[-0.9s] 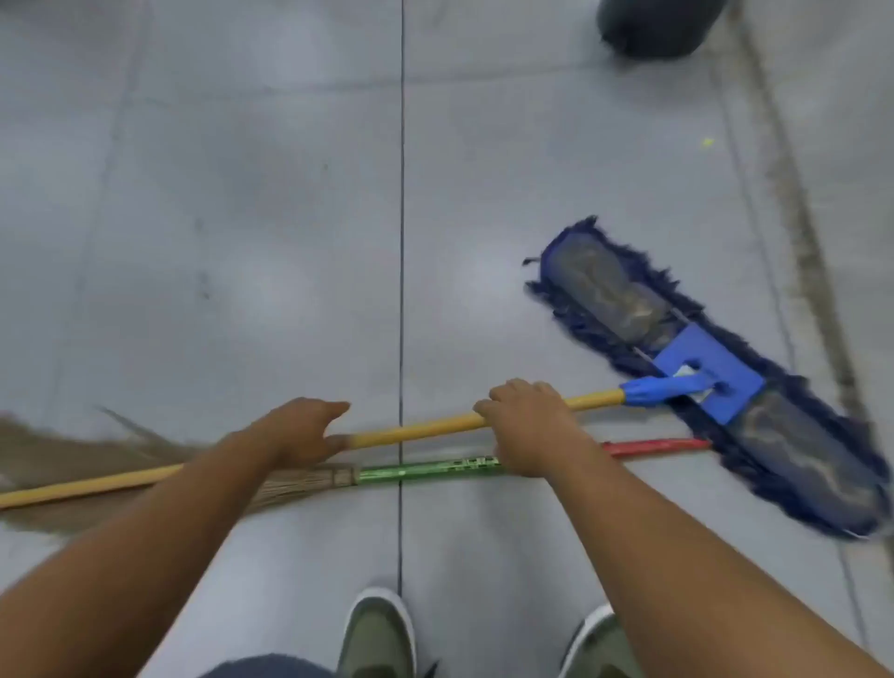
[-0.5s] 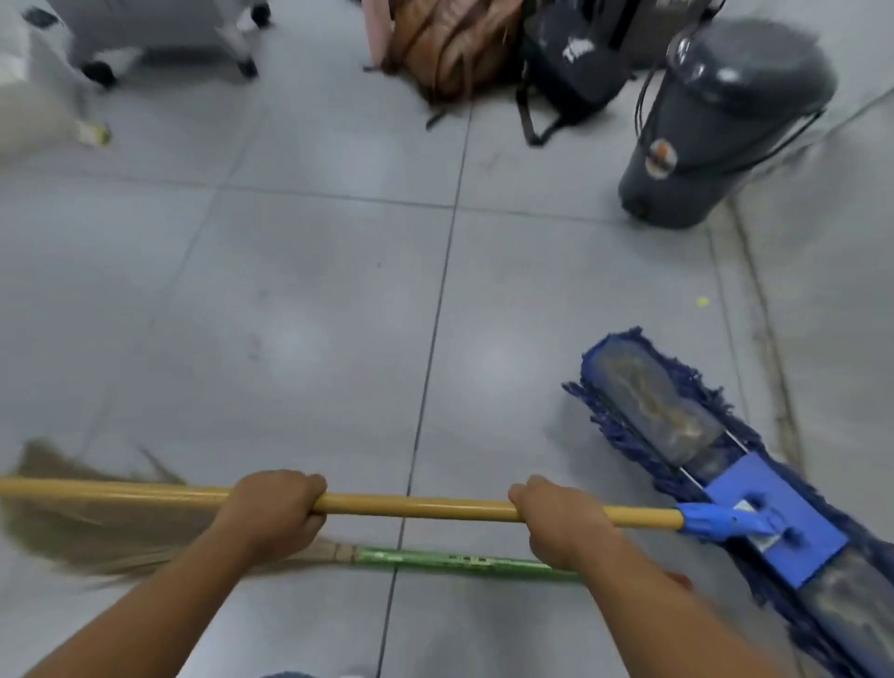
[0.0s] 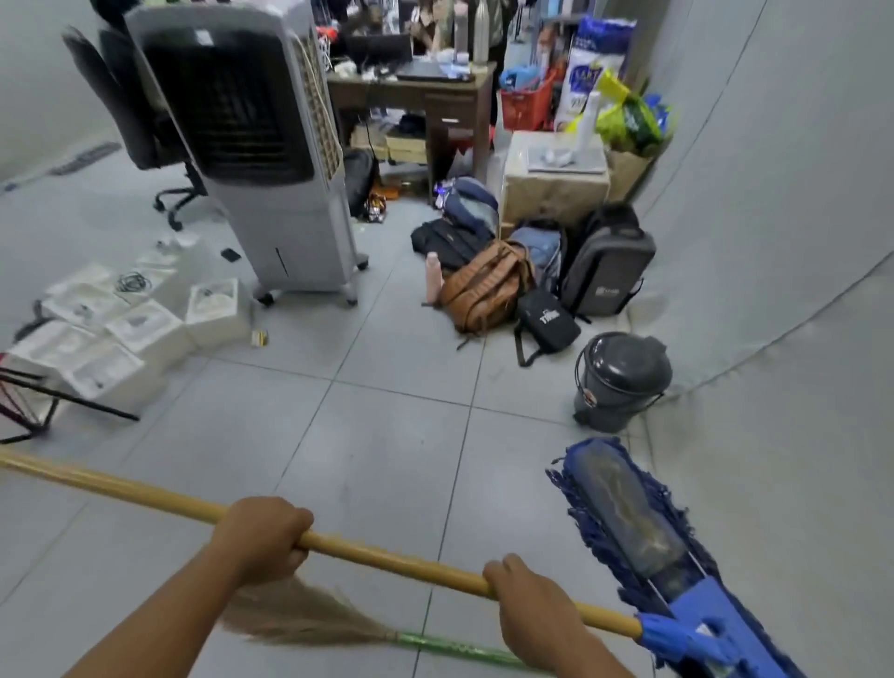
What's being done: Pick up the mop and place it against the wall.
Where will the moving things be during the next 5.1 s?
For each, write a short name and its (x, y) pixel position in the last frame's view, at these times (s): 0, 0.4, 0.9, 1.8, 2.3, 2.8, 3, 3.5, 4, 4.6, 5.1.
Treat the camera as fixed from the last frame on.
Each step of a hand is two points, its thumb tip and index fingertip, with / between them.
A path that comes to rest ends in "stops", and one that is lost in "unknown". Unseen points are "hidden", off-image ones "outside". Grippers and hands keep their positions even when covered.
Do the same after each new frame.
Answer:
blue dust mop with yellow handle: (384, 561) (382, 514) (452, 509) hidden hidden hidden hidden hidden hidden hidden hidden
left hand: (307, 536)/(296, 530) (292, 486)/(272, 483) (368, 442)/(370, 404) unknown
right hand: (507, 592)/(491, 585) (521, 570)/(504, 564) (544, 633)/(547, 646) unknown

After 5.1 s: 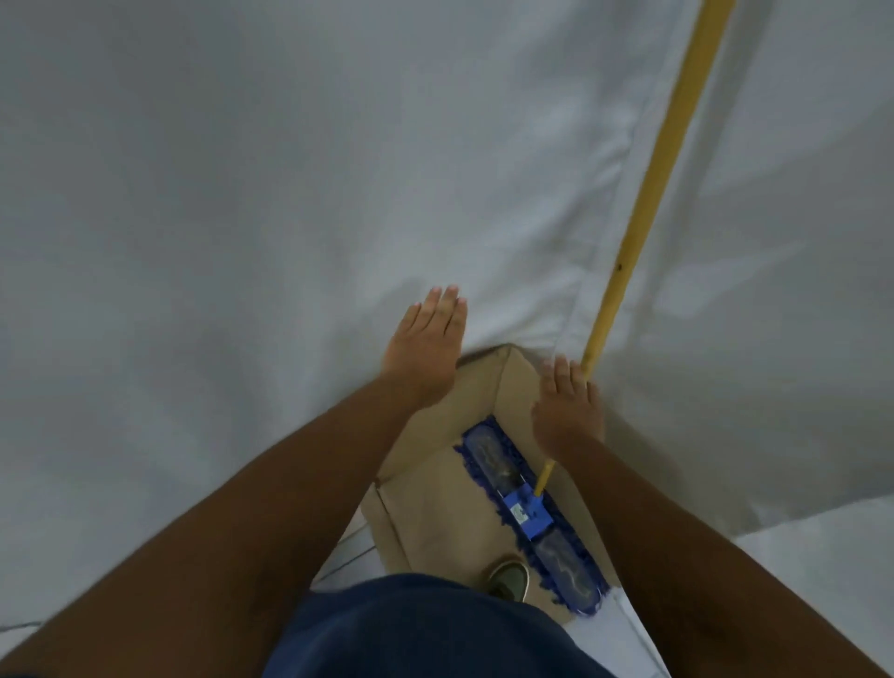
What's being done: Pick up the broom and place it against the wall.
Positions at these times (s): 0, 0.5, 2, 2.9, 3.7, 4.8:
left hand: (447, 343)/(456, 294) outside outside unknown
right hand: (537, 397)/(551, 358) (150, 552)/(134, 495) outside unknown

